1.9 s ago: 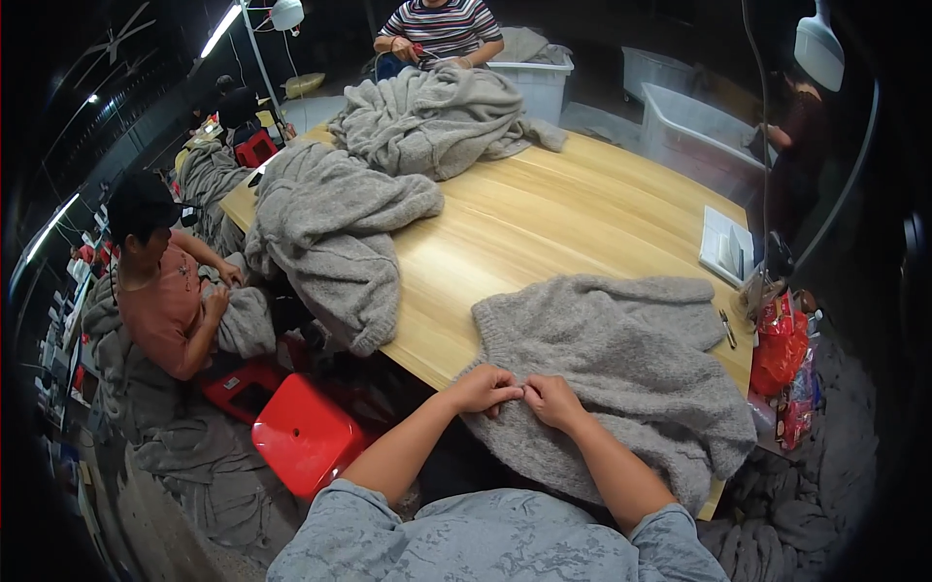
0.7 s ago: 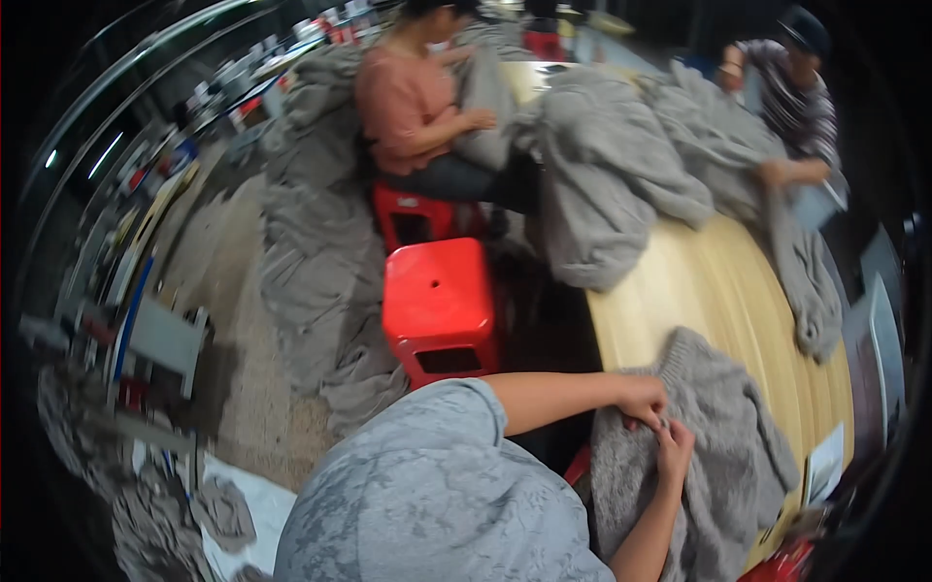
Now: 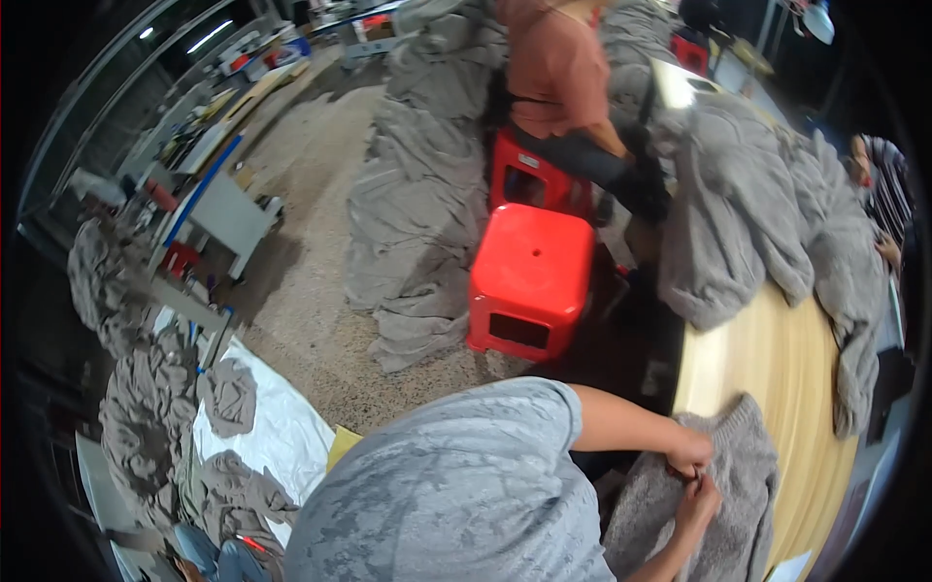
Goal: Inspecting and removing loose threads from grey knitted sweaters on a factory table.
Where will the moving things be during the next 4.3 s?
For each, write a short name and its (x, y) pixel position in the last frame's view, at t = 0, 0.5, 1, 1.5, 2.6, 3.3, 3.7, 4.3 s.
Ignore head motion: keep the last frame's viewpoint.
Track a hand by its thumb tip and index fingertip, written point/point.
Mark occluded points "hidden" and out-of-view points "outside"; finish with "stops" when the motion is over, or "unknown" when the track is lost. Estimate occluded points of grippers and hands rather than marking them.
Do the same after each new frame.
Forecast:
grey knitted cardigan: (709, 498) (695, 531) (699, 530) (695, 533) (688, 540) (690, 539) (683, 549) (679, 549)
left hand: (687, 475)/(684, 468) (683, 469)/(674, 469) (676, 459)/(673, 465) (682, 462)/(680, 462) (678, 481)/(678, 479) (674, 487)/(670, 486) (663, 492)/(665, 490) (666, 484)/(676, 488)
right hand: (696, 481)/(696, 479) (688, 479)/(685, 479) (683, 477)/(683, 473) (679, 471)/(678, 473) (671, 492)/(679, 497) (668, 494)/(674, 498) (664, 502)/(670, 502) (675, 482)/(676, 486)

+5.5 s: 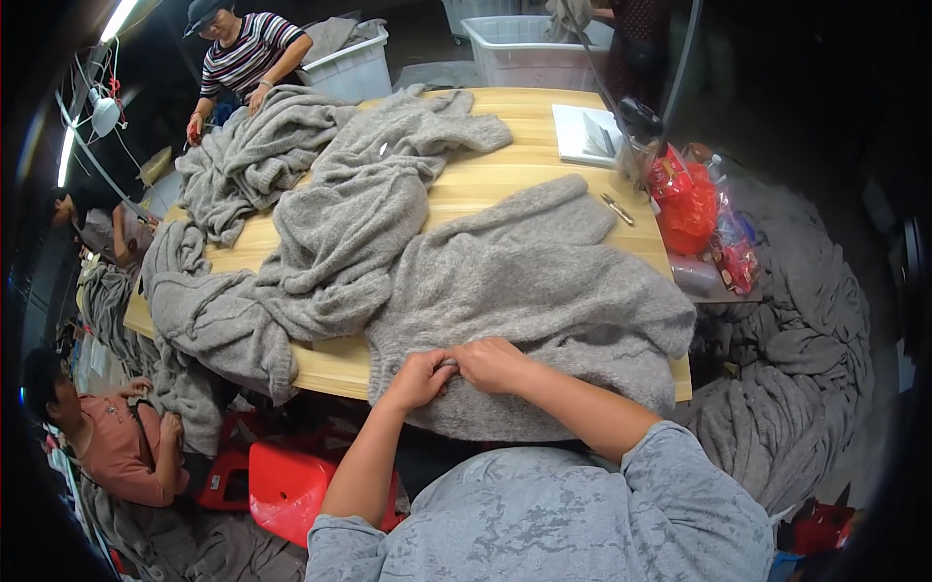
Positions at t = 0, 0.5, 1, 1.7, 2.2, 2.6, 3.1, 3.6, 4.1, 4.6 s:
left hand: (453, 367)/(458, 361) (448, 362)/(455, 363) (450, 356)/(462, 356) (456, 360)/(461, 363) (446, 363)/(449, 356) (482, 362)/(483, 351) (478, 365)/(476, 366) (482, 380)/(476, 375) (479, 367)/(484, 359) (471, 361)/(473, 352)
right hand: (459, 368)/(464, 360) (454, 358)/(459, 355) (460, 355)/(466, 352) (466, 353)/(470, 355) (528, 364)/(535, 360) (524, 357)/(529, 348) (486, 370)/(490, 365) (499, 363)/(494, 353) (489, 346)/(489, 342) (485, 341)/(485, 343)

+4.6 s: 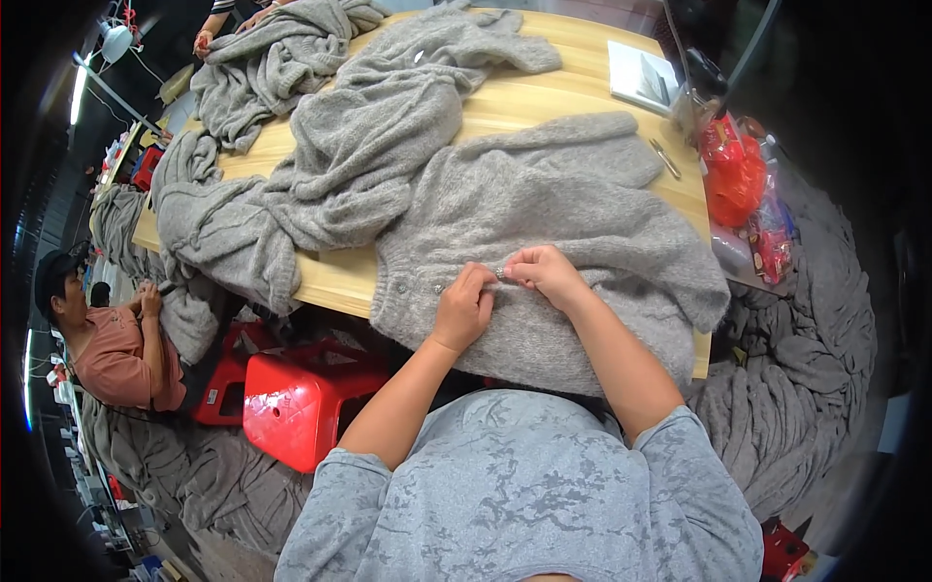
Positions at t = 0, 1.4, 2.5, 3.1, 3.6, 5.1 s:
grey knitted cardigan: (553, 244) (554, 246) (535, 259) stops
small thread snips: (666, 159) (666, 159) hidden (515, 275) hidden (666, 172)
right hand: (506, 270)/(506, 272) (526, 270)/(522, 264) (652, 195)/(637, 179) (527, 277)/(548, 284) (593, 205)/(595, 209) (515, 272)/(512, 267)

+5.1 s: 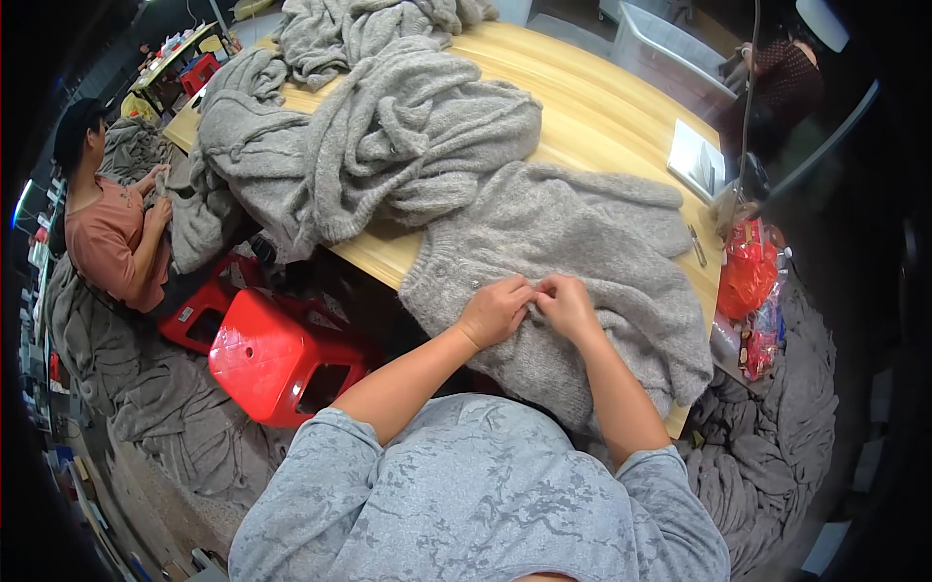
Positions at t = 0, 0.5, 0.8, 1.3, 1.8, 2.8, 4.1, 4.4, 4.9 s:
grey knitted cardigan: (568, 284) (569, 289) (563, 282) (564, 278) (568, 285) (571, 292) (808, 365) hidden hidden
left hand: (523, 308)/(532, 299) (534, 308)/(542, 293) (538, 306)/(536, 294) (534, 295)/(537, 286) (525, 307)/(531, 302) (477, 257)/(482, 255) (382, 220)/(386, 220) (423, 199)/(425, 200) (405, 210)/(396, 168)
right hand: (540, 293)/(538, 288) (551, 293)/(552, 297) (550, 304)/(549, 292) (550, 291)/(551, 291) (544, 305)/(548, 303) (486, 403)/(490, 393) (894, 387)/(884, 402) (823, 433)/(828, 433) (656, 362)/(658, 348)

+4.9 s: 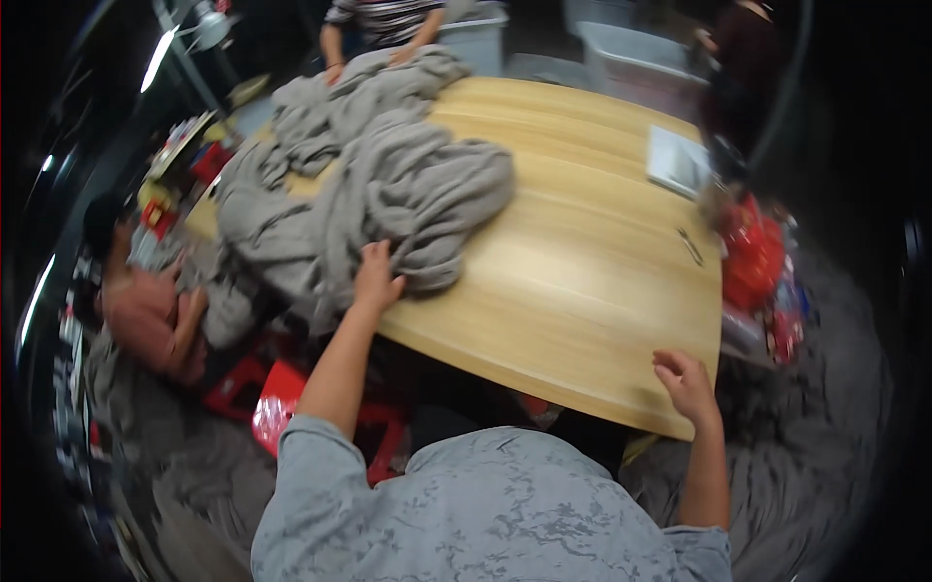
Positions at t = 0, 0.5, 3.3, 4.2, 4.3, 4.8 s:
grey knitted cardigan: (422, 189) (440, 228) (578, 335) (581, 344) (568, 331) (571, 323)
left hand: (402, 277)/(386, 241) (519, 319)/(526, 303) (446, 285)/(456, 270) (427, 328)/(432, 324) (440, 329)/(439, 323) (427, 252)/(421, 240)
right hand: (658, 371)/(659, 356) (548, 354)/(550, 322) (453, 193)/(452, 197) (697, 349)/(706, 328) (651, 325)/(658, 304) (619, 287)/(619, 278)

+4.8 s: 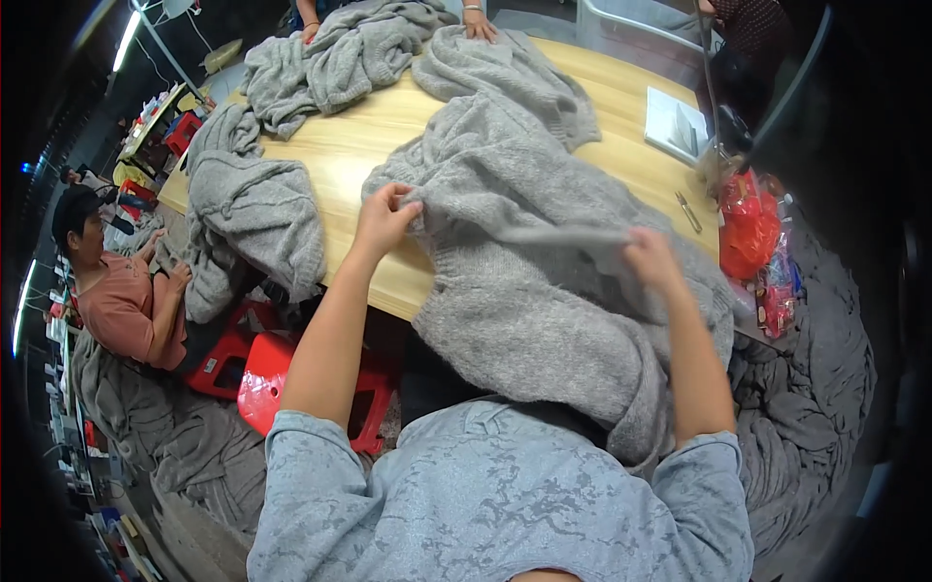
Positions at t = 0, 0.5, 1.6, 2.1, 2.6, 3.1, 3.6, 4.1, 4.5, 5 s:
small thread snips: (687, 212) (687, 212) hidden (479, 290) (475, 284) (654, 165) (663, 184) (671, 204) stops
grey knitted cardigan: (568, 284) (576, 315) (559, 311) (573, 308) (573, 310) (562, 310) (565, 310) (578, 309) (571, 305) (595, 304)
left hand: (421, 208)/(413, 195) (465, 251)/(461, 243) (464, 297)/(462, 302) (468, 294)/(468, 296) (471, 295)/(470, 297) (420, 310)/(428, 310) (439, 327)/(431, 310) (445, 318)/(441, 310) (449, 312)/(451, 307) (464, 312)/(470, 298)
right hand: (624, 251)/(625, 242) (693, 278)/(699, 275) (631, 214)/(628, 205) (491, 299)/(495, 283) (485, 292)/(490, 282) (649, 174)/(654, 172) (654, 170)/(655, 165) (477, 287)/(473, 283) (477, 287)/(480, 283) (471, 290)/(481, 299)

